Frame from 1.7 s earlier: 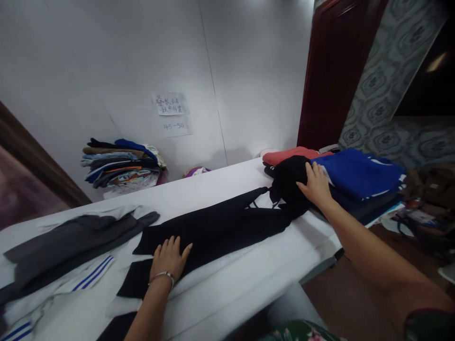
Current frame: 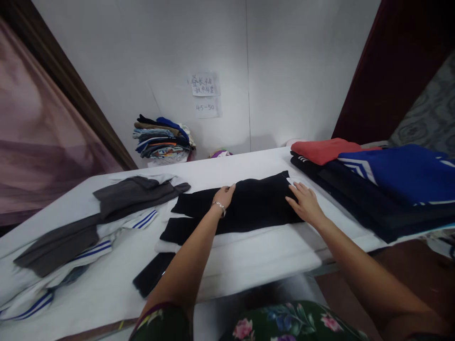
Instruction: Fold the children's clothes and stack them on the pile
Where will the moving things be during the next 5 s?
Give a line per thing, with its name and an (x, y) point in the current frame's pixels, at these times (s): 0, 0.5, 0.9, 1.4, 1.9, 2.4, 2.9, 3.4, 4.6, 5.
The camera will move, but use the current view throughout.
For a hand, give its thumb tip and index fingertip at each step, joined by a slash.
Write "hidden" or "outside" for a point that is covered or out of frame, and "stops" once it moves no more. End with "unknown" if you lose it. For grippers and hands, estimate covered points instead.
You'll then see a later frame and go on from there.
left hand: (235, 186)/(233, 190) (233, 178)/(233, 184) (229, 188)/(231, 193) (231, 189)/(231, 188) (236, 189)/(238, 192) (234, 186)/(235, 184) (248, 199)/(245, 191) stops
right hand: (287, 199)/(286, 188) (283, 207)/(283, 196) (286, 204)/(284, 196) (255, 198)/(252, 192) (255, 197)/(252, 194) (256, 194)/(254, 195) (256, 203)/(253, 201) (309, 202)/(306, 200) (269, 186)/(272, 180) (282, 178)/(284, 176)

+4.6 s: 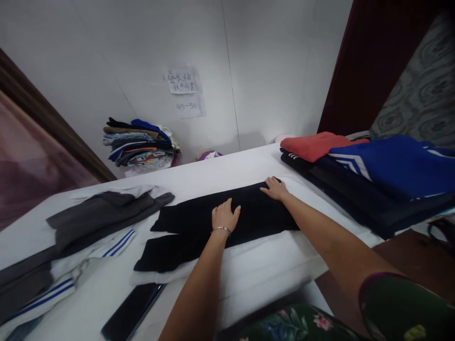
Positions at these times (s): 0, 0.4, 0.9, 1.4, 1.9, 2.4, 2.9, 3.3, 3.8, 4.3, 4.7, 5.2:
black and white hooded top: (227, 216) (230, 216) (241, 214) (275, 207) (270, 214) (269, 216) (267, 216) (269, 215) (269, 215) (266, 217) stops
left hand: (238, 206)/(231, 199) (238, 207)/(232, 200) (240, 205)/(234, 200) (267, 213)/(257, 203) (210, 223)/(209, 219) (196, 248)/(197, 255) (193, 254)/(203, 240) (197, 248)/(196, 240) (202, 243)/(201, 237) (189, 243)/(191, 243) (187, 260)/(186, 265) (181, 269)/(183, 270)
right hand: (260, 188)/(263, 182) (274, 179)/(275, 176) (282, 191)/(283, 186) (306, 190)/(308, 179) (276, 209)/(272, 195) stops

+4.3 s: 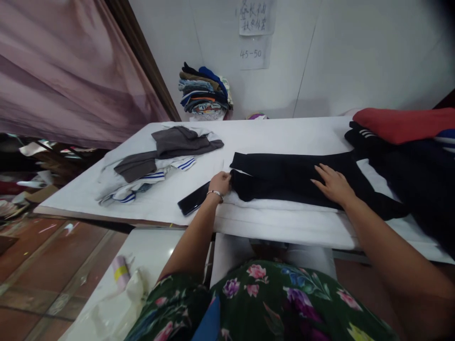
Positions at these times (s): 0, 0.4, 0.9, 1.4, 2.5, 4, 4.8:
black and white hooded top: (302, 181) (301, 180) (301, 180) (301, 180) (294, 179) (288, 184) (296, 177)
left hand: (229, 177)/(230, 178) (226, 187)/(224, 190) (221, 191)/(221, 193) (235, 166)/(235, 165) (254, 174)/(246, 165) (244, 160)/(247, 158) (254, 167)/(255, 165)
right hand: (313, 180)/(313, 166) (312, 179)/(314, 166) (312, 180)/(313, 168) (312, 181)/(312, 168) (309, 172)/(311, 160) (317, 158)/(316, 157) (336, 189)/(328, 179)

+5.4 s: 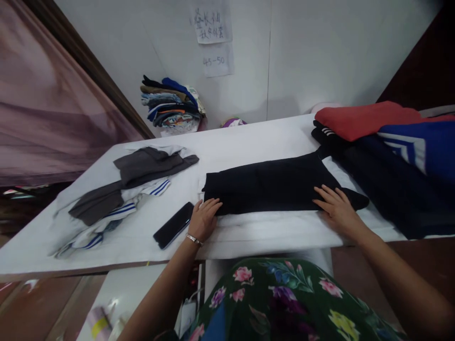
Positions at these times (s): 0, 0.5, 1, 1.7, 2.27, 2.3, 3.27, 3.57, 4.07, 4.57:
left hand: (211, 216)/(222, 204) (204, 217)/(215, 206) (203, 218)/(215, 207) (222, 193)/(224, 188) (204, 178)/(201, 178) (204, 178)/(201, 179) unknown
right hand: (324, 209)/(312, 202) (325, 208)/(316, 202) (317, 213)/(308, 199) (283, 201)/(278, 187) (277, 200)/(272, 186) stops

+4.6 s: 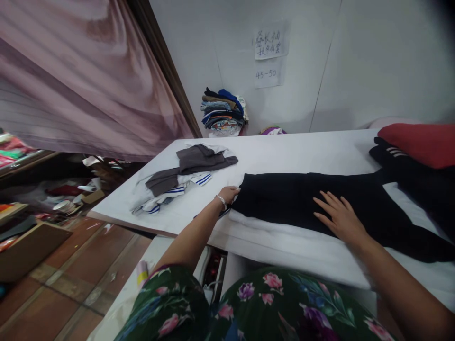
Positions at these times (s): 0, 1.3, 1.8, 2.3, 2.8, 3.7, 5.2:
black and white hooded top: (313, 203) (309, 202) (310, 201) (310, 202) (310, 203) (311, 202) (300, 198)

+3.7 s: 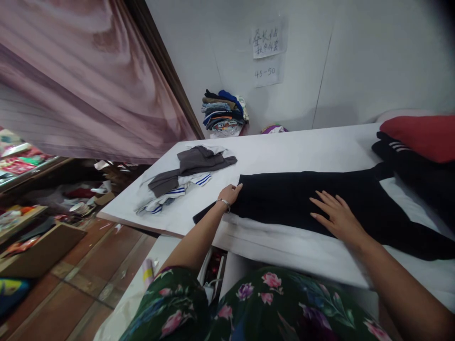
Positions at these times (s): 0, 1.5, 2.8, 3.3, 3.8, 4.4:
black and white hooded top: (309, 201) (298, 196) (295, 196) (289, 194) (291, 196) (294, 199)
left hand: (241, 185)/(237, 191) (302, 192)/(301, 180) (292, 181)/(298, 174) (307, 192)/(308, 182) stops
right hand: (313, 215)/(309, 200) (296, 199)/(294, 185) (417, 226)/(410, 203) (349, 173)/(355, 164) (353, 180)/(360, 172) (348, 194)/(349, 182)

